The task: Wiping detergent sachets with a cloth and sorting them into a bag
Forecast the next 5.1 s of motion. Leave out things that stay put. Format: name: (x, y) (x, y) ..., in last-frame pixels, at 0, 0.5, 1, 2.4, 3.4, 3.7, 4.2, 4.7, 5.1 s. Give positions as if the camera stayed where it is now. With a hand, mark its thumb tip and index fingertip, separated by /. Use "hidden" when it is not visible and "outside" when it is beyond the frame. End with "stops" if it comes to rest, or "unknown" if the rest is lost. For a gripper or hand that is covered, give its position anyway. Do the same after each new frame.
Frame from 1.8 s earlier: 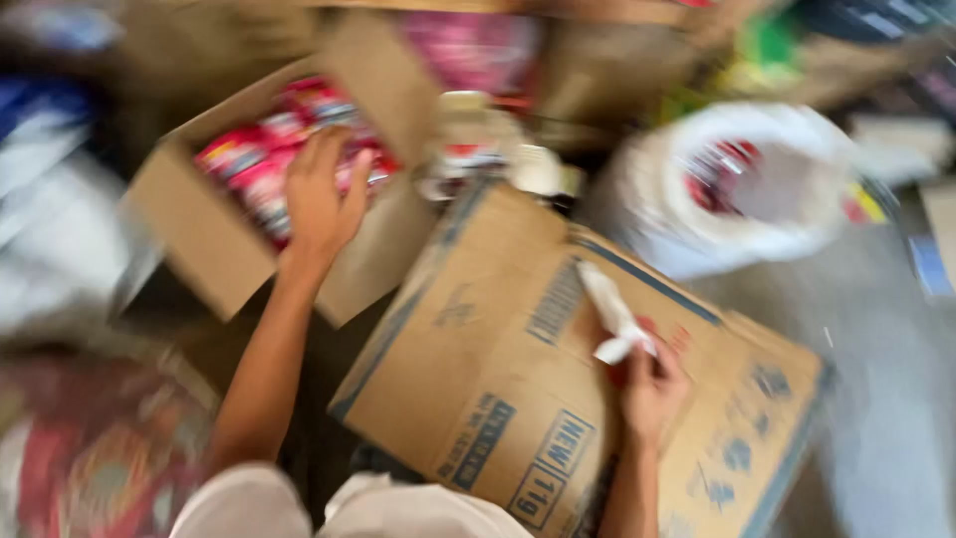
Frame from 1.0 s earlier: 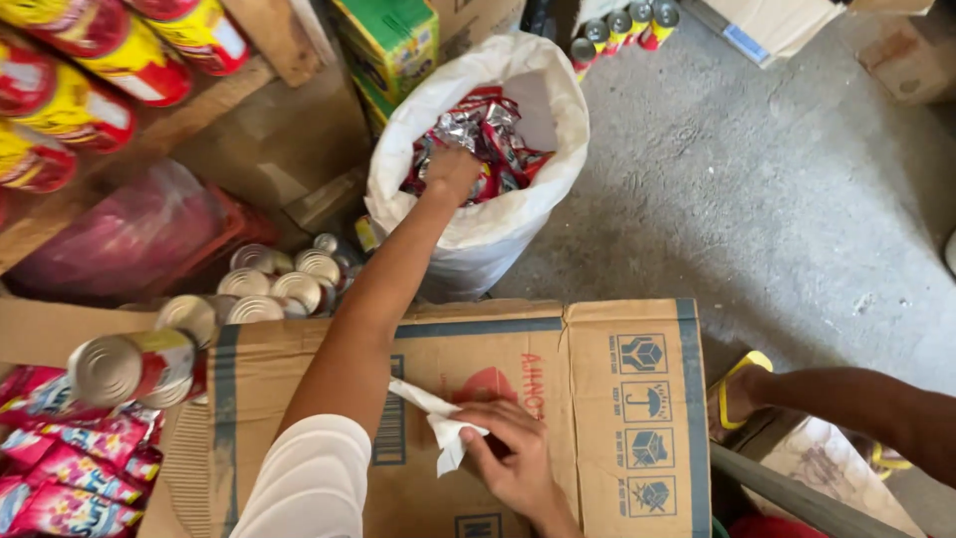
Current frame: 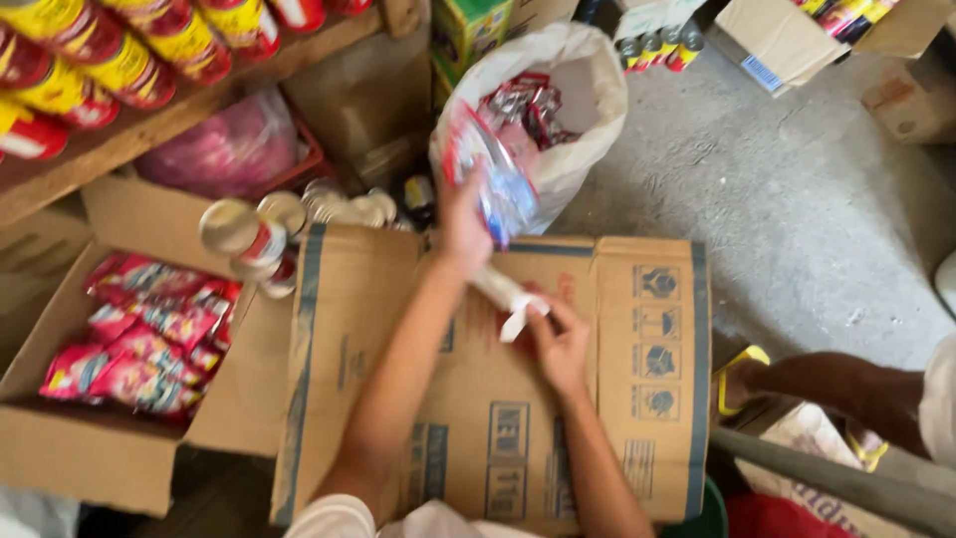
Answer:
white cloth: (511, 300) (477, 331) (491, 314) (485, 332) (535, 241) (546, 312) (584, 314) (606, 300) (550, 271)
red Surf detergent sachet: (490, 176) (490, 265) (491, 284) (510, 287) (527, 313) (513, 290) (552, 303) (512, 279) (529, 290)
left hand: (483, 167)/(460, 146) (450, 235)/(517, 240) (472, 277)/(480, 222) (495, 254)/(540, 250) (512, 266)/(540, 268) (498, 274)/(504, 249) (459, 266)/(487, 231) (483, 261)/(521, 236) (503, 272)/(554, 267)
right hand: (528, 309)/(527, 297) (477, 343)/(473, 327) (483, 368)/(473, 338) (491, 386)/(505, 310) (526, 293)/(529, 242) (564, 341)/(542, 355) (575, 313)/(560, 306) (629, 335)/(640, 302) (485, 358)/(519, 289)

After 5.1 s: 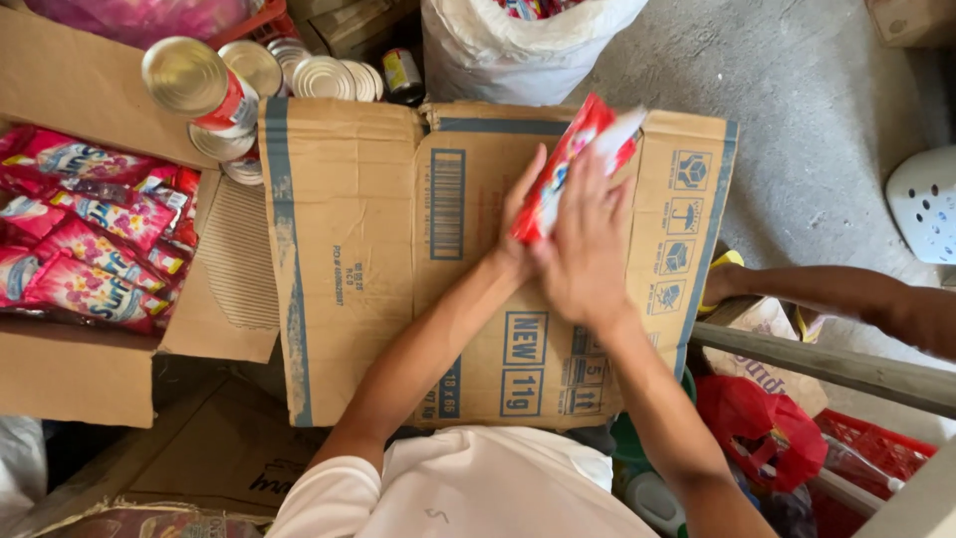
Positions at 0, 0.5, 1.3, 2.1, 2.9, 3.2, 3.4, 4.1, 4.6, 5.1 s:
white cloth: (615, 138) (586, 110) (607, 105) (562, 134) (553, 143) (523, 179) (505, 247) (518, 218) (516, 208) (523, 208)
red Surf detergent sachet: (563, 169) (557, 189) (564, 187) (567, 176) (566, 185) (573, 154) (533, 116) outside (17, 297) (17, 297)
left hand: (537, 146)/(593, 142) (523, 140)/(592, 143) (517, 140)/(584, 157) (512, 136)/(579, 148) (517, 144)/(577, 145) (503, 138)/(541, 149) (450, 91)/(531, 82) outside (2, 343)/(1, 343) (390, 205)/(377, 188)
right hand: (529, 239)/(569, 161) (548, 211)/(557, 141) (598, 180)/(588, 128) (572, 151)/(572, 120) (569, 175)/(588, 186) (535, 224)/(546, 224) (531, 245)/(531, 236) (546, 217)/(520, 204) (544, 210)/(523, 198) (553, 221)/(525, 198)

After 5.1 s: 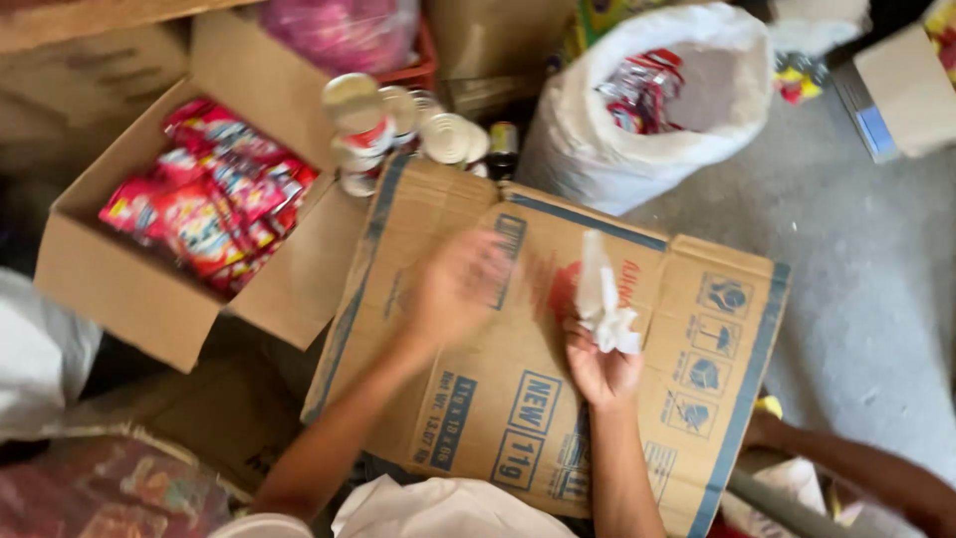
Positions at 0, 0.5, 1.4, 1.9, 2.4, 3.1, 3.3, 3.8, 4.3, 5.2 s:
white cloth: (603, 303) (716, 301) (658, 363) (694, 346) (717, 369) (791, 393) (690, 427) (641, 404) (668, 359) (678, 359)
pink Surf detergent sachet: hidden hidden (651, 112) (741, 152) (588, 354) (660, 428) (666, 375) (661, 364) (668, 385) (662, 375)
left hand: (499, 265)/(495, 249) (673, 292)/(690, 269) (649, 132)/(637, 138) (751, 131)/(748, 122) (564, 323)/(625, 325) (665, 395)/(729, 384) (592, 349)/(634, 353) (611, 342)/(660, 346) (649, 345)/(706, 352) (625, 348)/(634, 369)
right hand: (627, 322)/(608, 296) (712, 308)/(727, 288) (654, 367)/(660, 353) (700, 340)/(698, 326) (734, 371)/(734, 351) (681, 492)/(787, 402) outside/(697, 450) outside/(640, 422) (600, 497)/(661, 393) (622, 474)/(689, 387)

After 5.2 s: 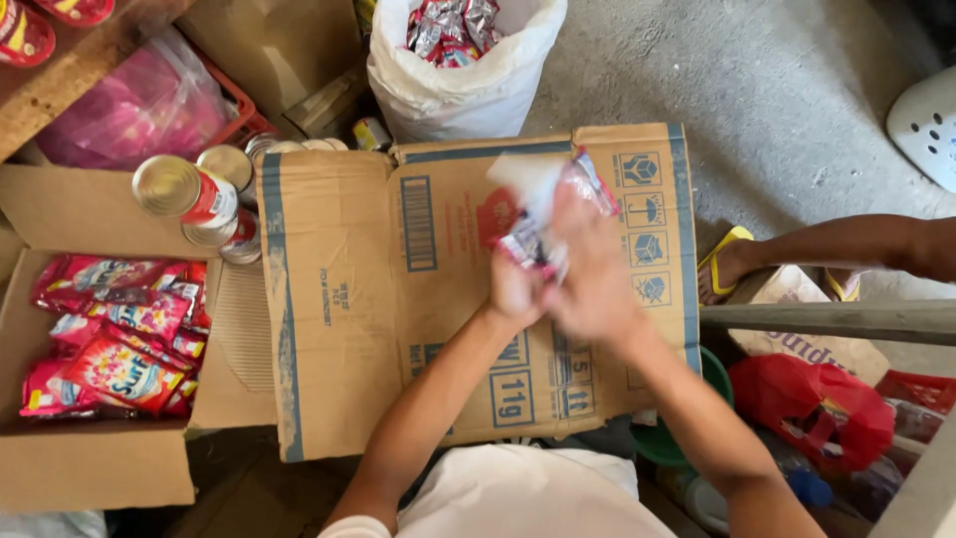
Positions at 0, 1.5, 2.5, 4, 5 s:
white cloth: (527, 182) (580, 133) (494, 208) (485, 265) (473, 291)
pink Surf detergent sachet: (559, 217) (536, 250) (513, 249) (8, 419) (132, 353)
left hand: (519, 214)/(535, 226) (504, 240)/(551, 229) (459, 251)/(488, 238) outside (253, 205)/(278, 204)
right hand: (541, 301)/(553, 200) (553, 261)/(575, 165) (494, 319)/(501, 241) (506, 256)/(495, 251) (493, 283)/(481, 276)

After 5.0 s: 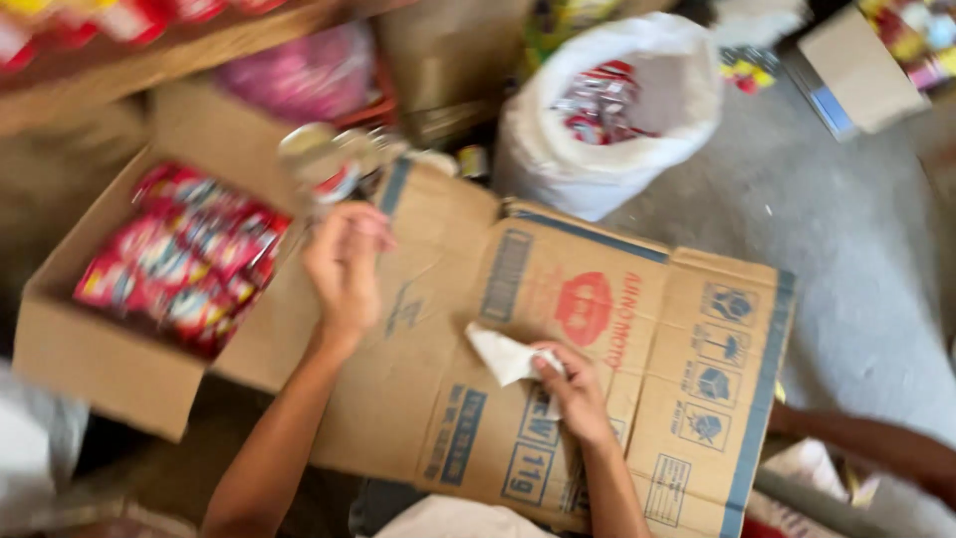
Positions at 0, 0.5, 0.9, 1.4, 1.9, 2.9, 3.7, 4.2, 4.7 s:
white cloth: (511, 359) (521, 411) (573, 413) (531, 383) (593, 360) (558, 412) (454, 433) (504, 356) (466, 448)
pair of joined pink Surf sachets: hidden hidden (609, 140) (669, 118) (576, 250) (431, 394) (521, 364) (516, 399) (535, 373)
left hand: (366, 218)/(386, 222) (628, 156)/(625, 163) (598, 174)/(603, 176) (688, 114)/(697, 92) (508, 226)/(545, 222) (350, 398)/(419, 376) (435, 377)/(506, 357) (433, 373)/(523, 390) (432, 372)/(520, 388)
right hand: (533, 360)/(524, 348) (550, 416)/(537, 413) (573, 409)/(558, 418) (555, 391)/(545, 379) (617, 351)/(611, 347) (584, 418)/(576, 402) outside/(439, 458) (498, 461)/(518, 369) outside/(450, 465)

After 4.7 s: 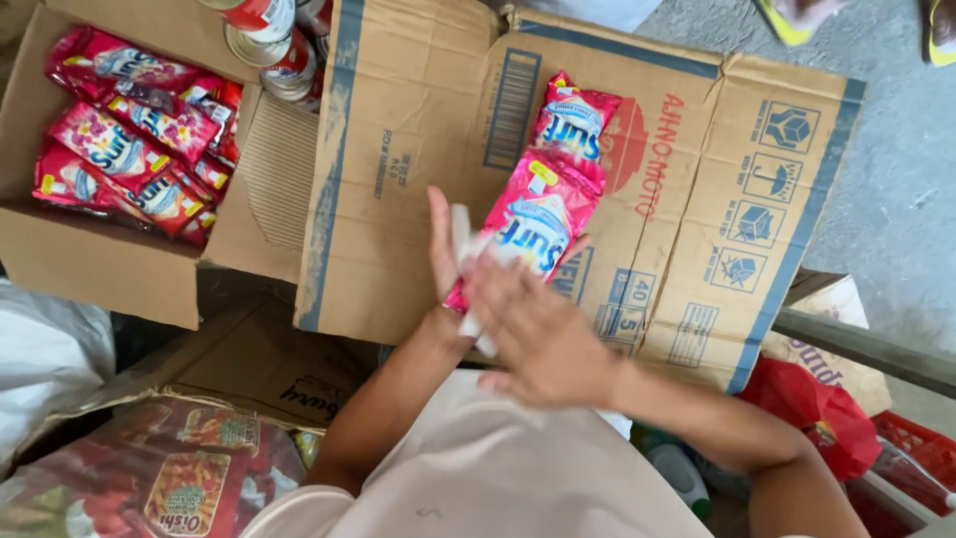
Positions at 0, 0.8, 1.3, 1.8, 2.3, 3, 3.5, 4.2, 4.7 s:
white cloth: (475, 269) (647, 189) (636, 213) (679, 222) (566, 165) (598, 161) (628, 12) (667, 204) (774, 98)
pair of joined pink Surf sachets: (547, 187) (543, 230) (546, 252) (534, 228) (603, 209) (567, 206) (555, 215) (650, 139) (650, 95)
left hand: (427, 202)/(531, 207) (438, 244)/(515, 231) (530, 232)/(557, 223) (523, 176)/(568, 149) (553, 191)/(604, 136) (495, 146)/(588, 114) (496, 150)/(586, 116) (586, 254)/(669, 83) (593, 82)/(640, 53)
right hand: (472, 386)/(459, 289) (696, 203)/(673, 193) (629, 232)/(654, 211) (699, 243)/(698, 223) (539, 282)/(575, 185) (523, 296)/(558, 176) (544, 204)/(627, 44) (632, 181)/(622, 142) (767, 60)/(710, 45)

